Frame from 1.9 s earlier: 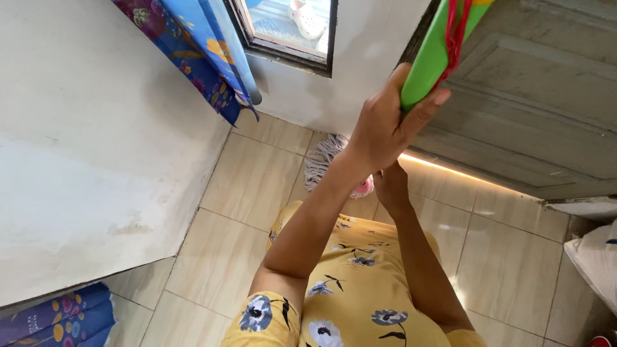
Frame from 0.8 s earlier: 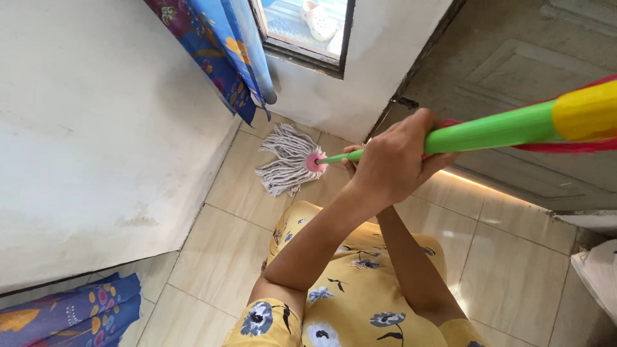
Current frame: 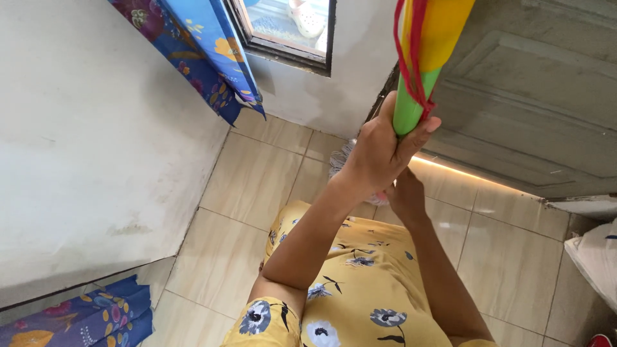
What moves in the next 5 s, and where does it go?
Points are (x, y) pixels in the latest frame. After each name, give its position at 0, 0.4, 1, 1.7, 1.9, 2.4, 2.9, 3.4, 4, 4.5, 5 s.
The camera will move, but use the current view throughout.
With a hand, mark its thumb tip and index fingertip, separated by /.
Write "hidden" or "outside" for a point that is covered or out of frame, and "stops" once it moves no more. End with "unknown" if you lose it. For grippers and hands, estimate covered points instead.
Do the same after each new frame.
string mop with green handle: (406, 118) (424, 135) (391, 132) (359, 156) (364, 170) (419, 181) (426, 186) (365, 177) (398, 176) (415, 186) (378, 177)
left hand: (432, 125)/(415, 109) (452, 151)/(421, 131) (409, 141)/(375, 125) (354, 162)/(345, 154) (353, 175)/(343, 169) (405, 184)/(400, 179) (415, 190)/(409, 181) (347, 177)/(341, 171) (389, 181)/(382, 172) (412, 199)/(405, 187) (371, 180)/(364, 174)
right hand: (380, 176)/(392, 161) (360, 183)/(376, 162) (332, 171)/(321, 158) (371, 134)/(386, 101) (403, 142)/(396, 144) (486, 147)/(478, 170) (473, 163)/(476, 175) (422, 159)/(414, 171) (439, 135)/(439, 158) (438, 127)/(443, 161) (406, 151)/(414, 161)

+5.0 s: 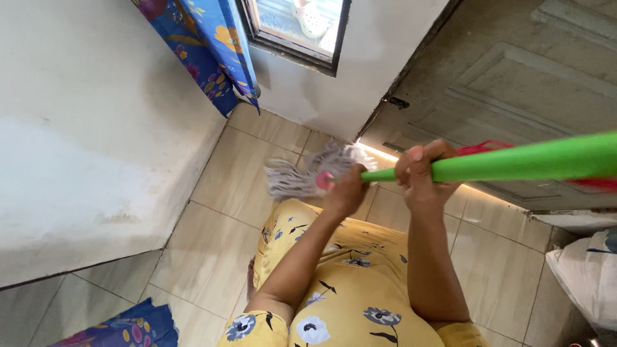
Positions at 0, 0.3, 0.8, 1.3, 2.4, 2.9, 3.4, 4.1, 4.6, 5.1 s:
string mop with green handle: (380, 175) (346, 168) (368, 168) (381, 168) (414, 177) (395, 181) (365, 178) (375, 172) (405, 192) (382, 186)
left hand: (369, 178)/(363, 173) (327, 171)/(321, 165) (356, 173)/(348, 165) (357, 174)/(350, 165) (396, 186)/(389, 175) (374, 195)/(365, 184) (351, 185)/(345, 177) (361, 174)/(356, 162) (399, 204)/(394, 193) (375, 194)/(368, 186)
right hand: (415, 150)/(421, 161) (390, 146)/(386, 160) (414, 132)/(411, 144) (445, 138)/(440, 150) (474, 143)/(471, 162) (455, 137)/(455, 150) (411, 171)/(409, 174) (404, 151)/(408, 180) (417, 145)/(427, 175) (405, 161)/(419, 177)

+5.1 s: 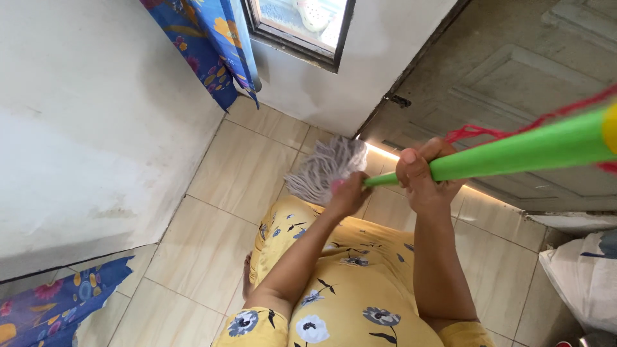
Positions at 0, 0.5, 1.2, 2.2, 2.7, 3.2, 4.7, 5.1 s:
string mop with green handle: (382, 179) (343, 162) (378, 177) (332, 164) (335, 158) (346, 156) (431, 175) (419, 175)
left hand: (373, 189)/(366, 180) (330, 167)/(322, 158) (380, 188)/(375, 178) (315, 166)/(311, 155) (320, 164)/(314, 158) (334, 158)/(329, 151) (397, 185)/(400, 173) (381, 189)/(382, 179)
right hand: (409, 152)/(422, 169) (372, 146)/(385, 160) (381, 137)/(397, 162) (364, 146)/(374, 161) (362, 128)/(376, 150) (365, 137)/(378, 153) (522, 141)/(517, 152) (520, 138)/(515, 145)

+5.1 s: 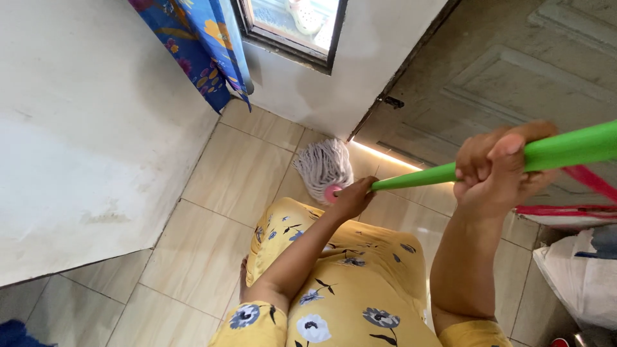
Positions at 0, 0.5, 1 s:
string mop with green handle: (413, 179) (384, 175) (341, 168)
left hand: (376, 193)/(377, 183) (348, 185)/(348, 177) (314, 173)/(310, 166)
right hand: (507, 145)/(503, 151) (474, 154)/(467, 161) (407, 156)/(400, 167)

